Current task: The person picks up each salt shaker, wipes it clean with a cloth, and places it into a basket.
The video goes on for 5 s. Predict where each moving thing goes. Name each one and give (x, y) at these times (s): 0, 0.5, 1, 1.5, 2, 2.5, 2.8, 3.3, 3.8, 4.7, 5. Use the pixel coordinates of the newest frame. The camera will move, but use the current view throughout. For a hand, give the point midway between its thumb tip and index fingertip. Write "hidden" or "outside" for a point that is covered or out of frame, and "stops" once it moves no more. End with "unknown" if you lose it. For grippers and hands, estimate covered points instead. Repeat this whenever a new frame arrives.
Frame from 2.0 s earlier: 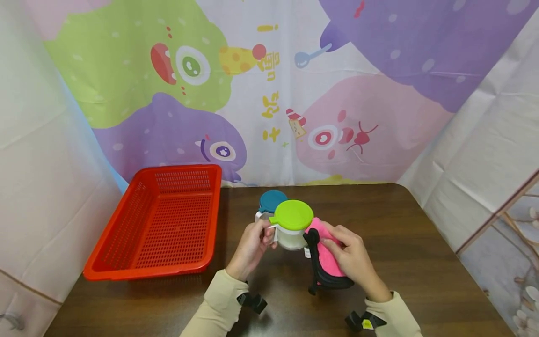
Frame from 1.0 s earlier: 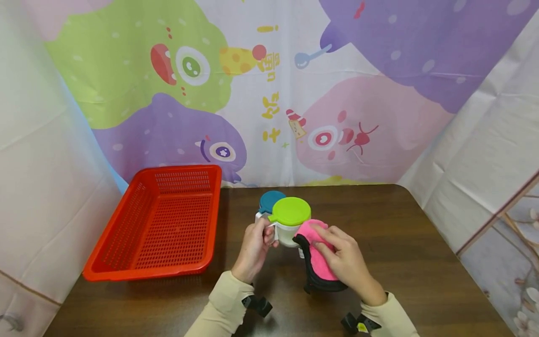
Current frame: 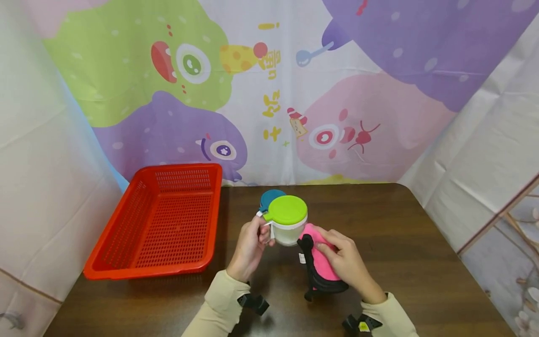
white salt shaker with green lid: (287, 220) (288, 223) (288, 224) (290, 228) (292, 236) (294, 247) (294, 244) (292, 237) (290, 232) stops
pink cloth with black trim: (321, 259) (324, 254) (323, 252) (326, 254) (332, 256) (338, 259) (337, 258) (333, 258) (328, 262) (324, 267) (326, 265)
left hand: (262, 224) (262, 225) (263, 226) (263, 228) (262, 231) (262, 236) (262, 234) (262, 231) (261, 229) stops

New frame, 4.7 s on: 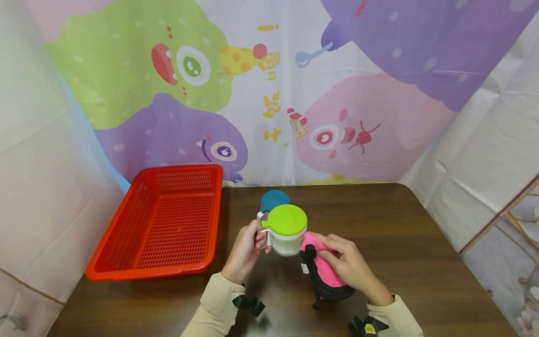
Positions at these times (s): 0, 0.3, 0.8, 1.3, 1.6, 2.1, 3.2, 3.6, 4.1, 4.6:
white salt shaker with green lid: (286, 229) (287, 230) (290, 234) (291, 235) (290, 234) (294, 242) (300, 260) (301, 267) (303, 274) (306, 279)
pink cloth with black trim: (325, 267) (327, 265) (331, 261) (335, 254) (335, 250) (337, 247) (333, 247) (334, 250) (332, 251) (325, 253)
left hand: (259, 228) (259, 229) (259, 231) (260, 231) (260, 231) (261, 234) (267, 241) (269, 244) (271, 248) (274, 251)
right hand: (310, 240) (312, 238) (316, 234) (316, 228) (315, 224) (314, 222) (307, 228) (304, 232) (303, 235) (296, 236)

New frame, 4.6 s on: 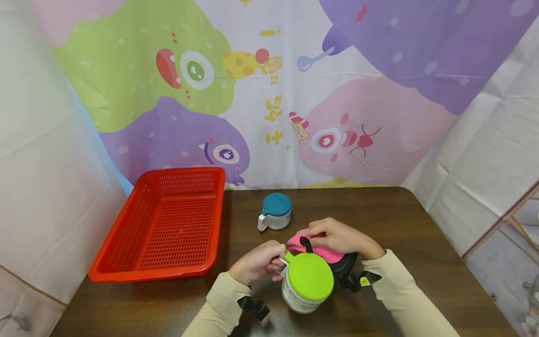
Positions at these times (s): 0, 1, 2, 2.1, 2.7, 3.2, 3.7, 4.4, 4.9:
white salt shaker with green lid: (307, 282) (307, 279) (305, 277) (305, 277) (305, 277) (302, 275) (300, 271) (293, 262) (292, 262)
pink cloth with black trim: (326, 256) (322, 257) (318, 251) (317, 251) (318, 250) (322, 251) (328, 253) (338, 254) (333, 255)
left hand: (276, 253) (275, 251) (272, 251) (273, 251) (273, 250) (270, 249) (268, 247) (260, 242) (260, 241)
right hand: (297, 238) (291, 240) (289, 234) (289, 235) (290, 234) (297, 233) (304, 231) (316, 234) (311, 234)

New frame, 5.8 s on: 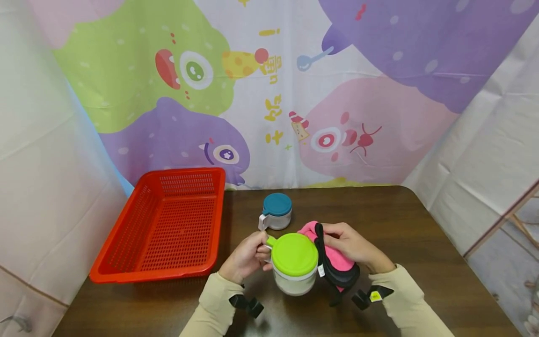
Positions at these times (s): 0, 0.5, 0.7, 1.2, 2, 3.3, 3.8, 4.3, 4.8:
white salt shaker with green lid: (294, 263) (297, 272) (299, 276) (301, 278) (297, 262) (290, 236) (285, 231) stops
pink cloth with black trim: (332, 257) (326, 252) (324, 251) (324, 254) (326, 255) (328, 243) (328, 237) (330, 233) (334, 229)
left hand: (262, 241) (266, 246) (267, 248) (270, 250) (264, 240) (259, 225) (255, 223) stops
right hand: (309, 234) (301, 236) (298, 238) (297, 240) (303, 233) (313, 219) (319, 216) (322, 213) (325, 209)

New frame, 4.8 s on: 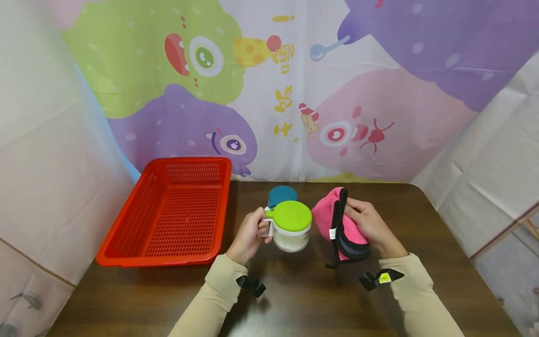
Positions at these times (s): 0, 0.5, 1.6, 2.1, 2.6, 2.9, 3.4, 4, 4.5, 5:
white salt shaker with green lid: (291, 226) (293, 228) (297, 233) (296, 237) (296, 238) (297, 241) (300, 246) (301, 249) (301, 246) (297, 241)
pink cloth with black trim: (340, 226) (341, 225) (331, 228) (326, 234) (325, 234) (322, 234) (320, 235) (325, 238) (332, 238) (334, 239)
left hand: (260, 217) (262, 217) (267, 220) (269, 224) (270, 226) (271, 227) (275, 229) (275, 232) (272, 231) (268, 228)
right hand: (332, 205) (328, 199) (312, 207) (303, 224) (298, 230) (296, 230) (298, 226) (299, 221) (304, 219) (309, 220)

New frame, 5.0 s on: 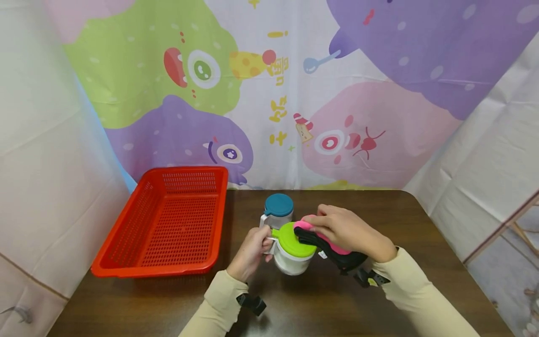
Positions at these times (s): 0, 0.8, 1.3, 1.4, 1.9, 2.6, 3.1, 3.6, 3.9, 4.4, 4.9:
white salt shaker with green lid: (294, 247) (291, 241) (290, 241) (291, 241) (292, 244) (294, 252) (297, 259) (300, 259) (300, 259) (298, 255) (295, 251)
pink cloth with black trim: (330, 244) (329, 243) (327, 243) (325, 243) (320, 245) (314, 250) (316, 251) (324, 252) (329, 252) stops
left hand: (265, 234) (263, 232) (263, 232) (263, 232) (265, 233) (270, 237) (273, 240) (274, 243) (274, 242) (269, 239) (266, 237)
right hand: (306, 226) (309, 230) (307, 232) (305, 233) (298, 238) (291, 239) (295, 235) (300, 230) (302, 228) (306, 229) (308, 232)

